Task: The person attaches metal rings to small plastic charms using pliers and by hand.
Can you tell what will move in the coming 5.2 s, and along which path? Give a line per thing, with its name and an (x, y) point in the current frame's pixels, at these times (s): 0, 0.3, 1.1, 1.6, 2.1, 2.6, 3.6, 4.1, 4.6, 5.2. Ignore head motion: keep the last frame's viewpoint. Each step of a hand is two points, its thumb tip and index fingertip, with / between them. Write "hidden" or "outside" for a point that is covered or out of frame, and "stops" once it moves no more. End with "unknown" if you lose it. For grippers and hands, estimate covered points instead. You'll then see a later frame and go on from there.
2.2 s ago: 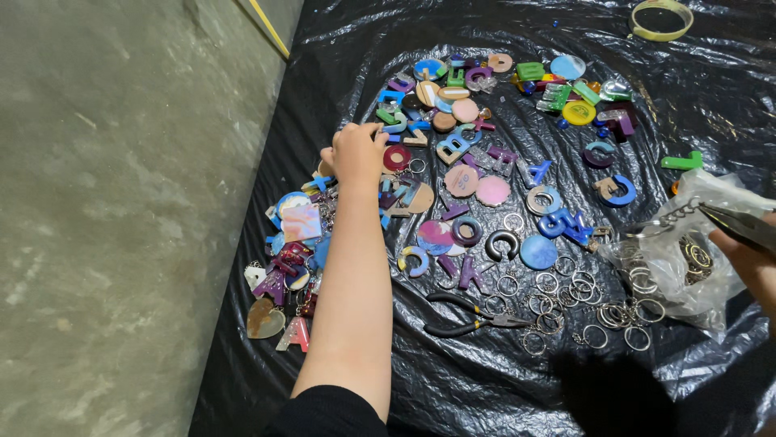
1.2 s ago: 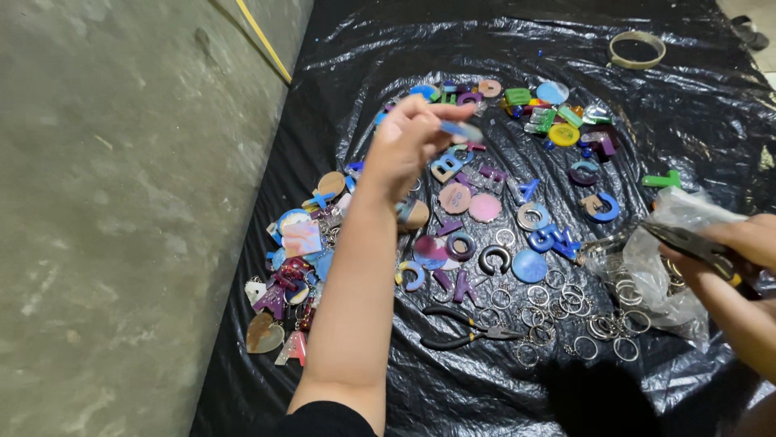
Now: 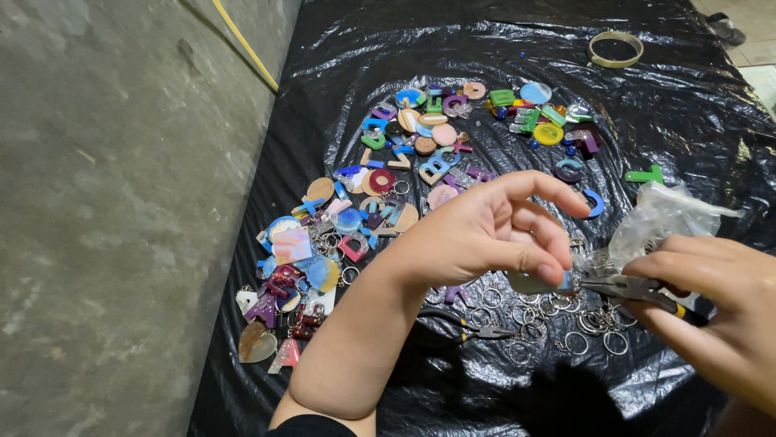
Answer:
black and yellow needle-nose pliers: (638, 289) (646, 296) (643, 310) (644, 303) (649, 267) (648, 260) (646, 264) (636, 272) (644, 288) (654, 322)
blue and pale green resin charm: (536, 283) (534, 283) (533, 290) (535, 298) (559, 246) (573, 240) (587, 260) (559, 252) hidden hidden
metal key ring with chain: (575, 295) (575, 303) (567, 316) (573, 314) (589, 255) (597, 239) (597, 238) (587, 253) (606, 267) (606, 324)
left hand: (554, 271)/(583, 216) (554, 277)/(574, 232) (556, 281)/(578, 246) (559, 290)/(578, 253) (590, 287)/(581, 237) (611, 267)/(597, 226) (589, 244)/(592, 237) (585, 248)/(581, 243) (598, 272)/(595, 268) (605, 319)/(599, 313)
right hand: (618, 297)/(624, 285) (622, 304)/(627, 295) (622, 314)/(622, 308) (622, 310)/(625, 300) (625, 264)/(630, 265) (628, 254)/(633, 260) (627, 260)/(631, 263) (602, 270)/(619, 273) (599, 300)/(621, 273) (614, 309)/(633, 289)

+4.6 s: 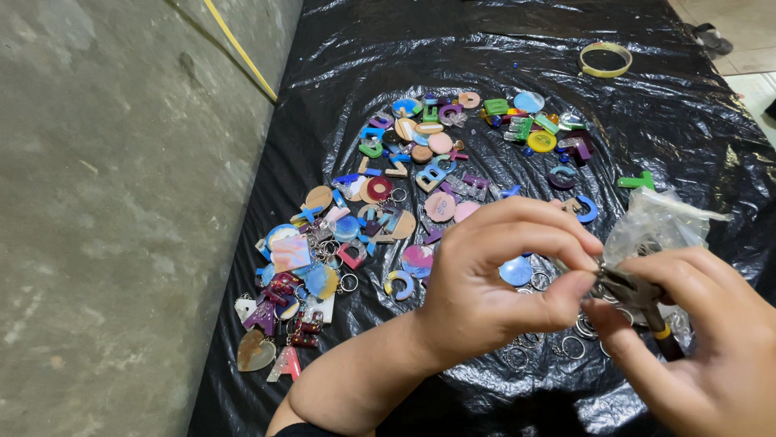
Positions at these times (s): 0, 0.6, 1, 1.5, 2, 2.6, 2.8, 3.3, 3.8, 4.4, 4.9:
black and yellow needle-nose pliers: (635, 293) (646, 326) (649, 330) (644, 313) (643, 305) (641, 301) (641, 305) (717, 331) (686, 328) (660, 299) (651, 274)
blue and pale green resin charm: hidden hidden hidden (580, 312) (565, 329) (555, 315) (551, 314) (559, 317) (575, 321) (583, 306) (589, 282)
metal key ring with chain: (598, 272) (599, 327) (600, 333) (591, 326) (568, 297) (545, 268) (547, 265) (611, 288) (619, 298) (625, 309) (620, 306)
left hand: (589, 276)/(585, 273) (596, 322)/(590, 316) (596, 327)/(596, 324) (588, 297)/(593, 275) (585, 301)/(589, 269) (588, 287)/(591, 267) (588, 285)/(584, 253) (596, 287)/(584, 260) (608, 293)/(599, 271) (622, 337)/(618, 292) (612, 302)/(615, 284)
right hand: (592, 304)/(613, 278) (608, 313)/(626, 293) (607, 309)/(627, 300) (604, 310)/(597, 318) (606, 308)/(611, 324) (610, 310)/(619, 325) (614, 320)/(616, 328) (630, 303)/(621, 272) (637, 309)/(618, 278) (632, 306)/(632, 304) (635, 296)/(631, 304)

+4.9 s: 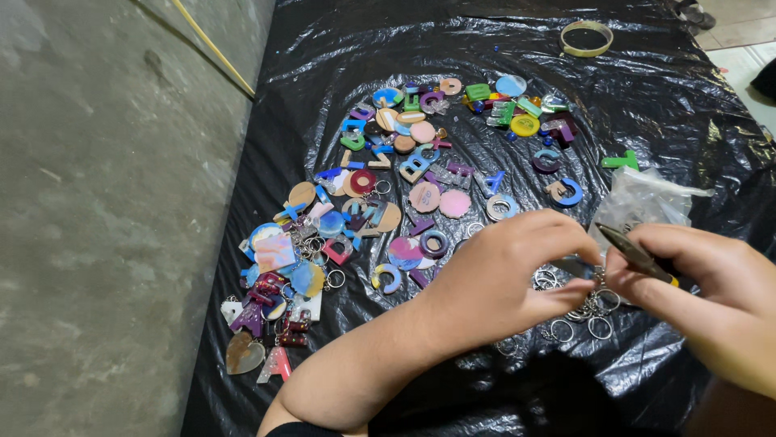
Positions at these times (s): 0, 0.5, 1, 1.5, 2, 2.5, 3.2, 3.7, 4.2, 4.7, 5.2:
black and yellow needle-nose pliers: (634, 255) (655, 235) (664, 236) (646, 290) (634, 295) (636, 303) (635, 343) (633, 349) (630, 345) (630, 341) (723, 302)
blue and pale green resin charm: (570, 267) (582, 269) (586, 277) (522, 277) (520, 285) (537, 285) (541, 322) (540, 327) (537, 325) (538, 321) (532, 283)
metal key ring with chain: (603, 289) (608, 290) (611, 288) (585, 284) (580, 291) (594, 302) (587, 340) (585, 345) (583, 340) (581, 335) (583, 296)
left hand: (594, 286)/(596, 268) (597, 291)/(610, 269) (605, 286)/(614, 271) (568, 276)/(566, 268) (570, 290)/(567, 280) (583, 300)/(586, 286) (580, 350)/(591, 334) (577, 353)/(584, 343) (578, 351)/(584, 341) (576, 347)/(586, 332) (577, 291)/(582, 278)
right hand: (619, 278)/(615, 286) (627, 284)/(624, 283) (624, 285)/(607, 281) (608, 297)/(602, 276) (612, 298)/(598, 257) (609, 310)/(588, 264) (608, 336)/(612, 317) (607, 338)/(615, 329) (607, 341)/(614, 325) (606, 335)/(618, 326) (655, 302)/(641, 321)

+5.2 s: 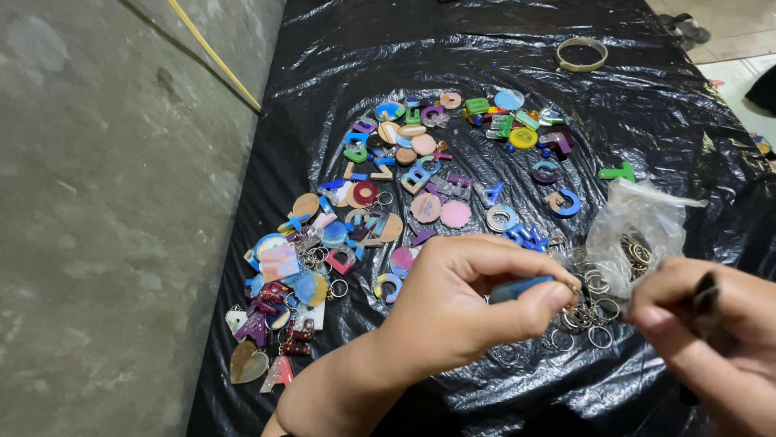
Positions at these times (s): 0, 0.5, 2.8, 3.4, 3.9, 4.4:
black and yellow needle-nose pliers: (709, 310) (679, 284) hidden (536, 295) (486, 302) (491, 297)
blue and pale green resin charm: (519, 289) (525, 279) hidden hidden (275, 234) (275, 234)
left hand: (567, 298)/(573, 286) (565, 286)/(568, 279) (298, 219)/(270, 215) (365, 179)/(335, 177) (356, 166)/(378, 167) (342, 135)/(315, 195)
right hand: (644, 310)/(632, 328) (603, 315)/(619, 276) unknown

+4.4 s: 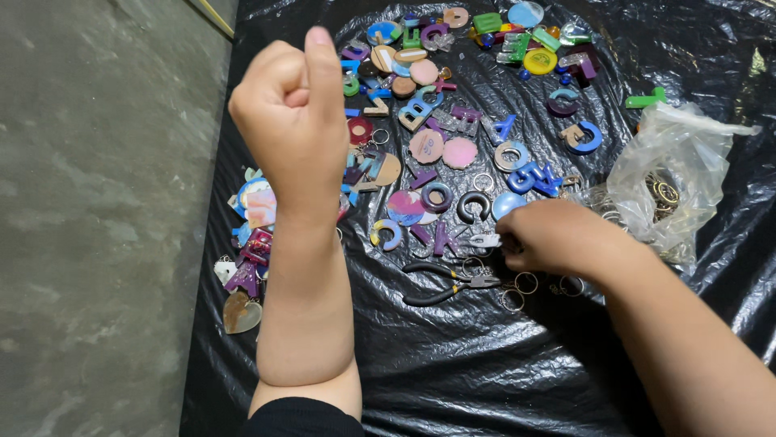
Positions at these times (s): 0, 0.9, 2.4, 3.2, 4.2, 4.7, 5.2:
black and yellow needle-nose pliers: (495, 242) (644, 180) (640, 225) (636, 225) (638, 239) (622, 249) (595, 230)
black and yellow needle-nose pliers: (466, 283) (466, 283) (466, 283) (466, 283) (466, 283) (447, 294) (431, 271)
metal key ring with chain: hidden (591, 214) (583, 195) (582, 201) (569, 233) (556, 249) (527, 231)
left hand: (314, 34)/(285, 119) (579, 211)/(585, 154) (570, 200)/(542, 165) (578, 216)/(557, 179) (488, 175)/(507, 173) (425, 301)/(437, 289) (446, 288)/(454, 266)
right hand: (515, 261)/(522, 255) (598, 198)/(594, 202) (645, 263)/(601, 214) (648, 275)/(604, 227) (647, 291)/(614, 248) (636, 294)/(617, 265) (612, 278)/(586, 238)

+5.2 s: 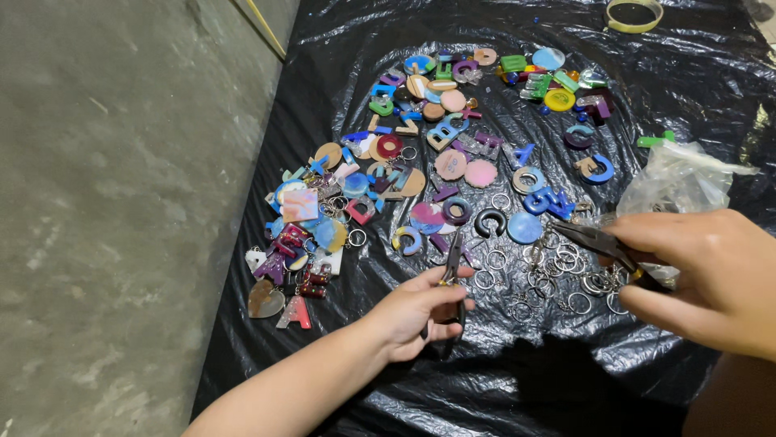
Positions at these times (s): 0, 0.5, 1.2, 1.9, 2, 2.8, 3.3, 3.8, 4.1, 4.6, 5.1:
black and yellow needle-nose pliers: (605, 244) (610, 267) (606, 298) (599, 306) (598, 304) (595, 297) (584, 289) (579, 289) (579, 292) (565, 286) (548, 315)
black and yellow needle-nose pliers: (451, 273) (464, 276) (486, 289) (485, 290) (485, 290) (481, 284) (461, 264) (452, 262) (447, 260) (440, 265) (413, 253)
metal key ring with chain: (543, 242) (549, 266) (543, 306) (534, 309) (534, 308) (528, 300) (516, 294) (514, 293) (519, 299) (506, 293) (488, 328)
left hand: (463, 291)/(471, 273) (472, 298)/(489, 281) (454, 301)/(491, 275) (459, 304)/(489, 276) (459, 301)/(489, 269) (460, 299)/(487, 272) (433, 263)/(458, 245) (427, 260)/(452, 245) (420, 258)/(445, 245) (417, 258)/(440, 250) (388, 265)/(415, 249)
right hand: (620, 288)/(597, 250) (625, 303)/(603, 280) (624, 330)/(598, 289) (612, 326)/(591, 316) (611, 329)/(588, 313) (612, 322)/(590, 304) (599, 320)/(587, 299) (607, 316)/(583, 277) (605, 323)/(585, 278) (576, 310)/(556, 293) (561, 331)/(544, 322)

